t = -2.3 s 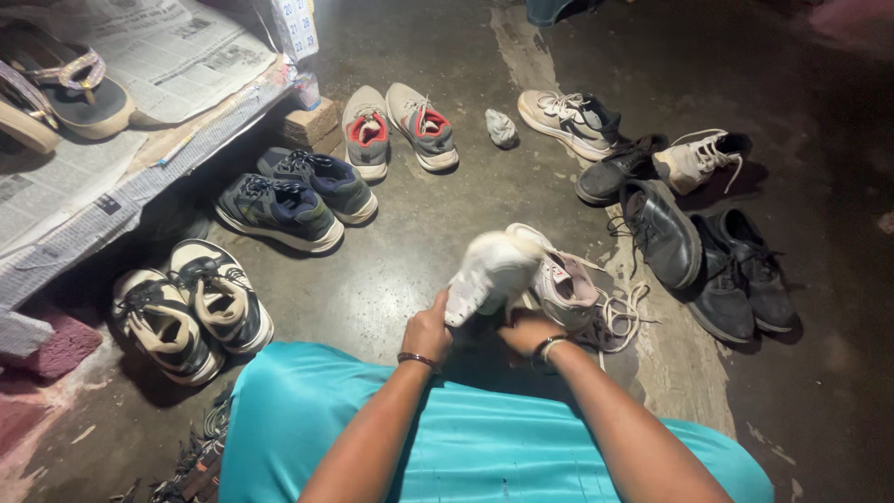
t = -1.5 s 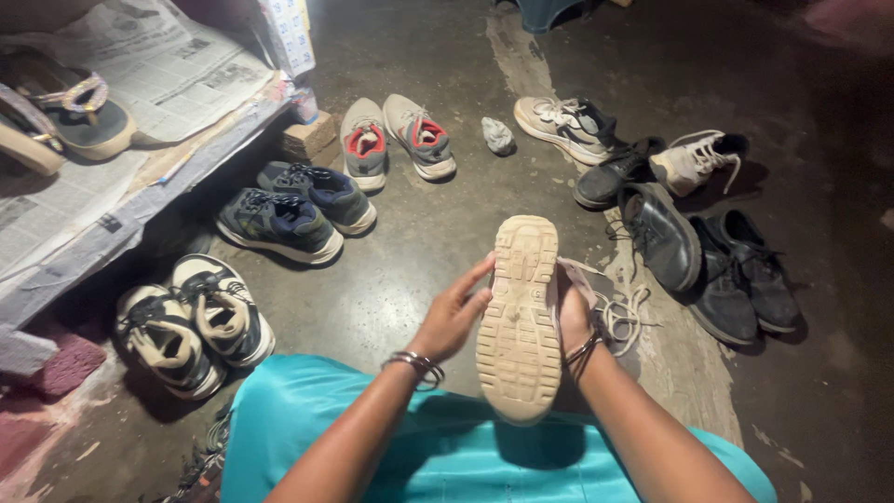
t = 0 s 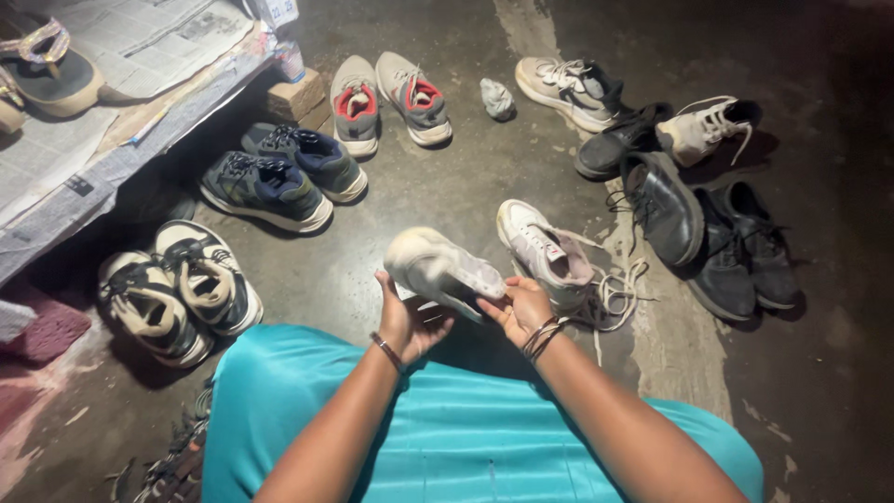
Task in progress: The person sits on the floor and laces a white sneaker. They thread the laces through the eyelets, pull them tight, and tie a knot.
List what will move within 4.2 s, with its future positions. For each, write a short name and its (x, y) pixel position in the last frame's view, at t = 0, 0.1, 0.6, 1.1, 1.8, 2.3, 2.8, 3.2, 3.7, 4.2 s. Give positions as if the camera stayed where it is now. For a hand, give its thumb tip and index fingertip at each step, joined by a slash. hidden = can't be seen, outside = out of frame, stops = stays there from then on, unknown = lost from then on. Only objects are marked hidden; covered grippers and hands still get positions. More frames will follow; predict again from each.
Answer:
white sneaker: (441, 274) (432, 269) (437, 260) (456, 289) (459, 381) (452, 369) (440, 334) (440, 334) (433, 301) (393, 294)
white shoelace: (609, 300) (609, 300) (609, 300) (609, 300) (535, 334) (515, 320) (472, 318) (522, 347) (473, 334) (431, 329)
left hand: (375, 274)/(443, 289) (388, 268)/(443, 293) (443, 294)/(422, 262) (436, 285)/(443, 266) (425, 296)/(424, 295) (454, 287)/(457, 278) (458, 264)/(475, 256) (502, 304)/(517, 307) (438, 318)/(437, 307) (444, 319)/(442, 315)
right hand: (506, 289)/(506, 279) (498, 292)/(492, 283) (474, 298)/(471, 270) (477, 352)/(458, 312) (535, 345)/(522, 336) (514, 310)/(504, 280) (490, 318)/(481, 321) (514, 266)/(501, 263) (480, 305)/(478, 299) (460, 318)/(458, 311)

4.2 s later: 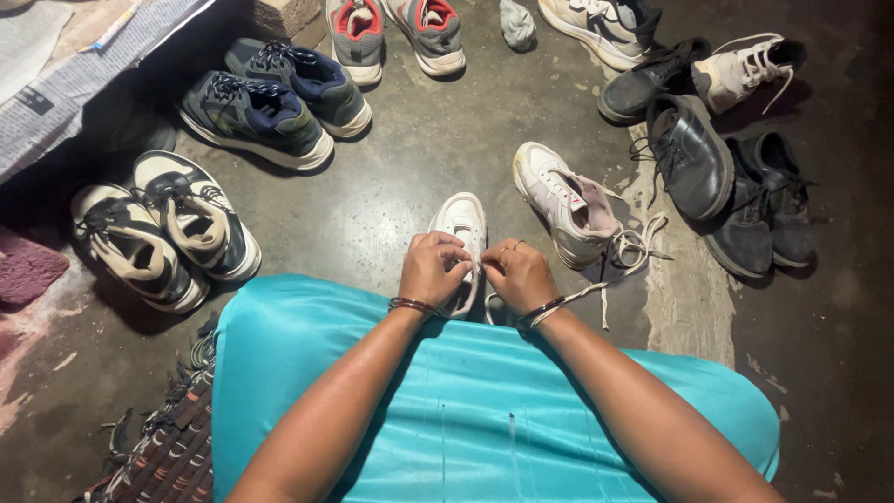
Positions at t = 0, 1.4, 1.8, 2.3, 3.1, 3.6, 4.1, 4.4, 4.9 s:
white sneaker: (458, 251) (471, 248) (453, 247) (463, 248) (476, 246) (468, 248) (464, 248) (476, 247) (477, 252)
white shoelace: (492, 291) (496, 297) (492, 298) (469, 260) (466, 263) (431, 250) (436, 245) (409, 225) (433, 240)
left hand: (468, 265)/(466, 261) (469, 272)/(467, 264) (467, 271)/(465, 263) (455, 252)/(452, 250) (451, 262)/(455, 248) (394, 219)/(398, 227) (437, 243)/(438, 227) (452, 252)/(450, 247) (433, 233)/(430, 217)
right hand: (486, 264)/(484, 257) (481, 262)/(481, 257) (481, 264)/(483, 255) (463, 270)/(467, 253) (466, 279)/(473, 254) (465, 279)/(467, 257) (463, 279)/(464, 250) (463, 275)/(464, 252) (466, 272)/(466, 251)

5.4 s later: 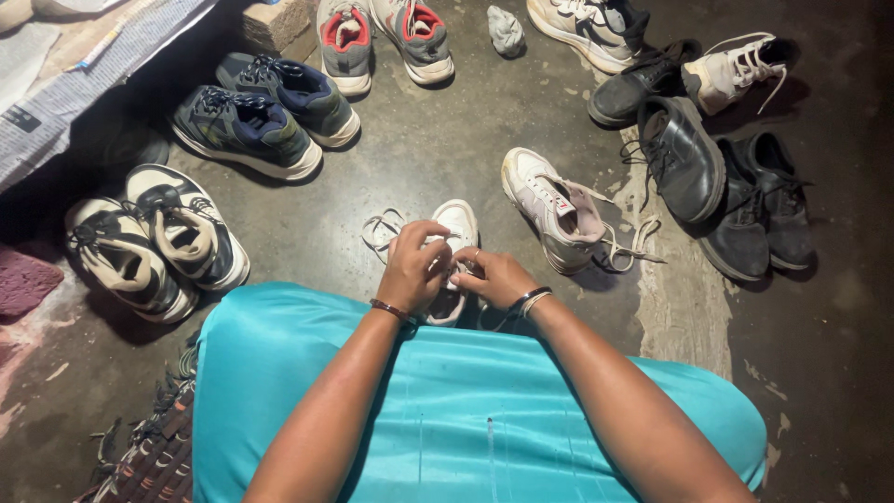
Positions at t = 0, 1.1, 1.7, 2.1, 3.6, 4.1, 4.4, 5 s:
white sneaker: (451, 261) (442, 258) (451, 260) (449, 262) (462, 306) stops
white shoelace: (391, 233) (496, 246) (507, 259) (483, 266) (494, 242) (474, 191) (453, 205) (491, 260)
left hand: (444, 267)/(445, 257) (443, 270)/(443, 260) (437, 262)/(442, 253) (441, 259)/(443, 251) (494, 204)/(496, 191) (310, 170)/(315, 166) (278, 139)/(276, 144) (502, 220)/(502, 210)
right hand: (455, 278)/(456, 259) (558, 225)/(554, 219) (616, 199)/(587, 204) (581, 219)/(575, 210) (515, 226)/(498, 199) (555, 202)/(549, 208) (547, 225)/(549, 227) (519, 218)/(506, 214)

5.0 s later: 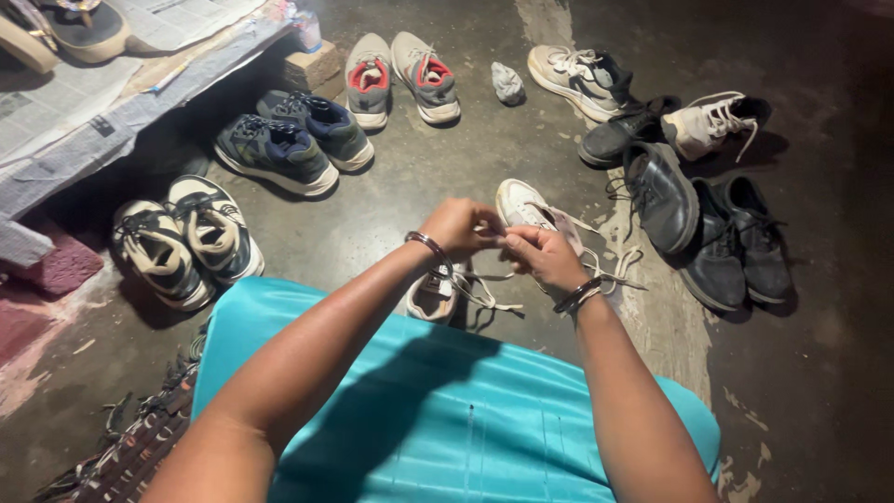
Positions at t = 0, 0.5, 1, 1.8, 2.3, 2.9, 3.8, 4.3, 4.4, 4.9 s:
white sneaker: (434, 289) (434, 289) (429, 248) (395, 243) (409, 254) (414, 255) (408, 248) (402, 254) stops
white shoelace: (482, 272) (483, 274) (477, 281) (450, 257) (447, 261) (449, 264) (451, 255) (445, 254) (441, 253) (451, 251)
left hand: (495, 241)/(496, 234) (486, 235)/(492, 228) (442, 278)/(438, 241) (443, 273)/(428, 239) (438, 261)/(428, 239) (442, 264)/(435, 248) (440, 268)/(429, 245) (442, 271)/(430, 246) (443, 272)/(431, 247) (448, 270)/(450, 247)
right hand: (509, 240)/(499, 238) (508, 249)/(500, 238) (488, 253)/(488, 247) (461, 256)/(465, 253) (460, 263)/(464, 261) (459, 264)/(462, 262) (465, 256)/(475, 247) (455, 253)/(455, 248) (449, 253)/(452, 248) (459, 245)/(461, 243)

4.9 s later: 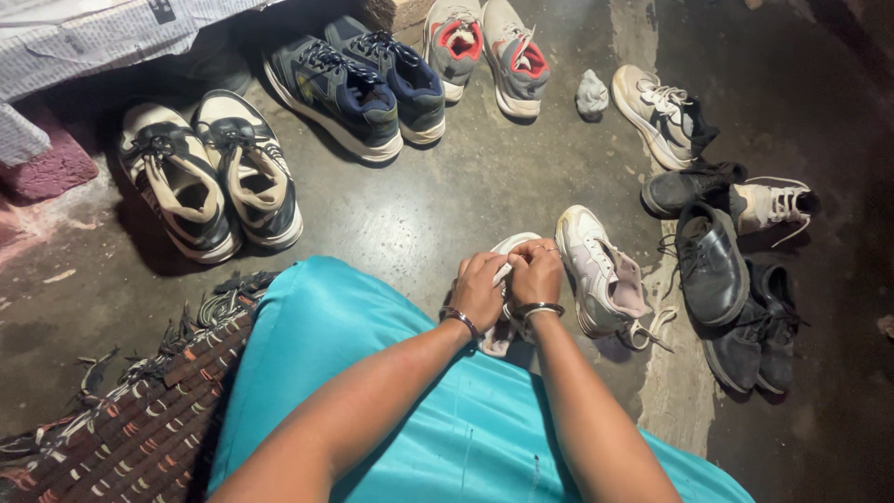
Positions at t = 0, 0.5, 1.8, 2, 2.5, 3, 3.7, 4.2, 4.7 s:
white sneaker: (506, 291) (511, 293) (515, 314) (517, 315) (532, 308) (510, 294) stops
white shoelace: (508, 265) (527, 238) (525, 305) (525, 308) (556, 277) (531, 279) (627, 258) (638, 263) (635, 269)
left hand: (496, 283)/(505, 259) (490, 282)/(502, 264) (504, 305)/(513, 293) (514, 303)/(516, 292) (509, 289)/(513, 283) (496, 282)/(492, 275) (475, 279)/(483, 277) stops
right hand: (510, 257)/(513, 255) (562, 187)/(563, 183) (530, 290)/(531, 281) (536, 288)/(539, 284) (600, 256)/(603, 257) (548, 275)/(552, 286) (776, 252)/(754, 269) (806, 280)/(779, 289) (831, 296)/(798, 303)

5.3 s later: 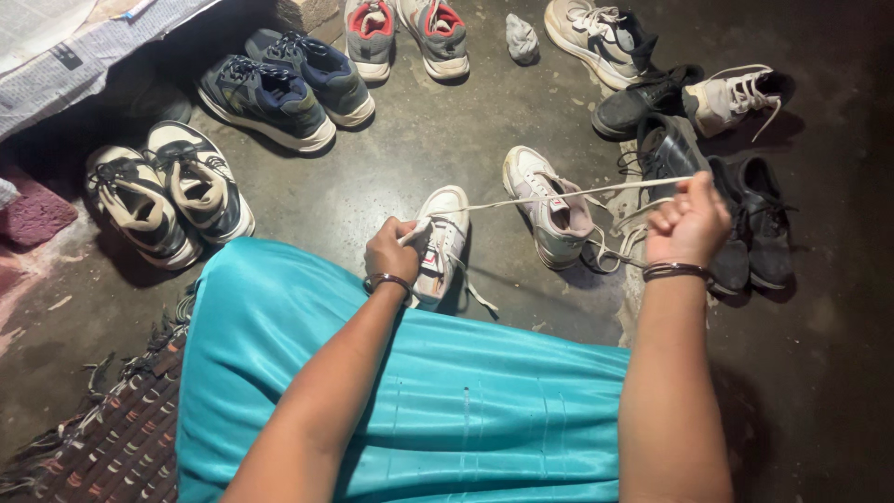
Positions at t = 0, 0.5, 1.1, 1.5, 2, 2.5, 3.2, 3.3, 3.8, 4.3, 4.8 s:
white sneaker: (439, 246) (437, 242) (437, 242) (437, 242) (436, 255) (445, 264) (449, 265) stops
white shoelace: (552, 197) (535, 245) (510, 237) (492, 267) (480, 253) (474, 247) stops
left hand: (407, 245)/(412, 235) (522, 249)/(523, 222) (468, 242)/(477, 233) (483, 243)/(479, 236) (425, 232)/(426, 227) (443, 247)/(452, 242) (458, 252)/(460, 247) (460, 252)/(460, 247) (465, 255)/(464, 250) stops
right hand: (712, 170)/(691, 188) (570, 186)/(560, 198) (558, 209)/(570, 198) (487, 243)/(479, 238) (500, 226)/(501, 223) (487, 234)/(489, 227) (478, 243)/(477, 236) (478, 242)/(476, 236) (484, 241)/(477, 234) (483, 242)/(476, 235) (478, 246)/(477, 241)

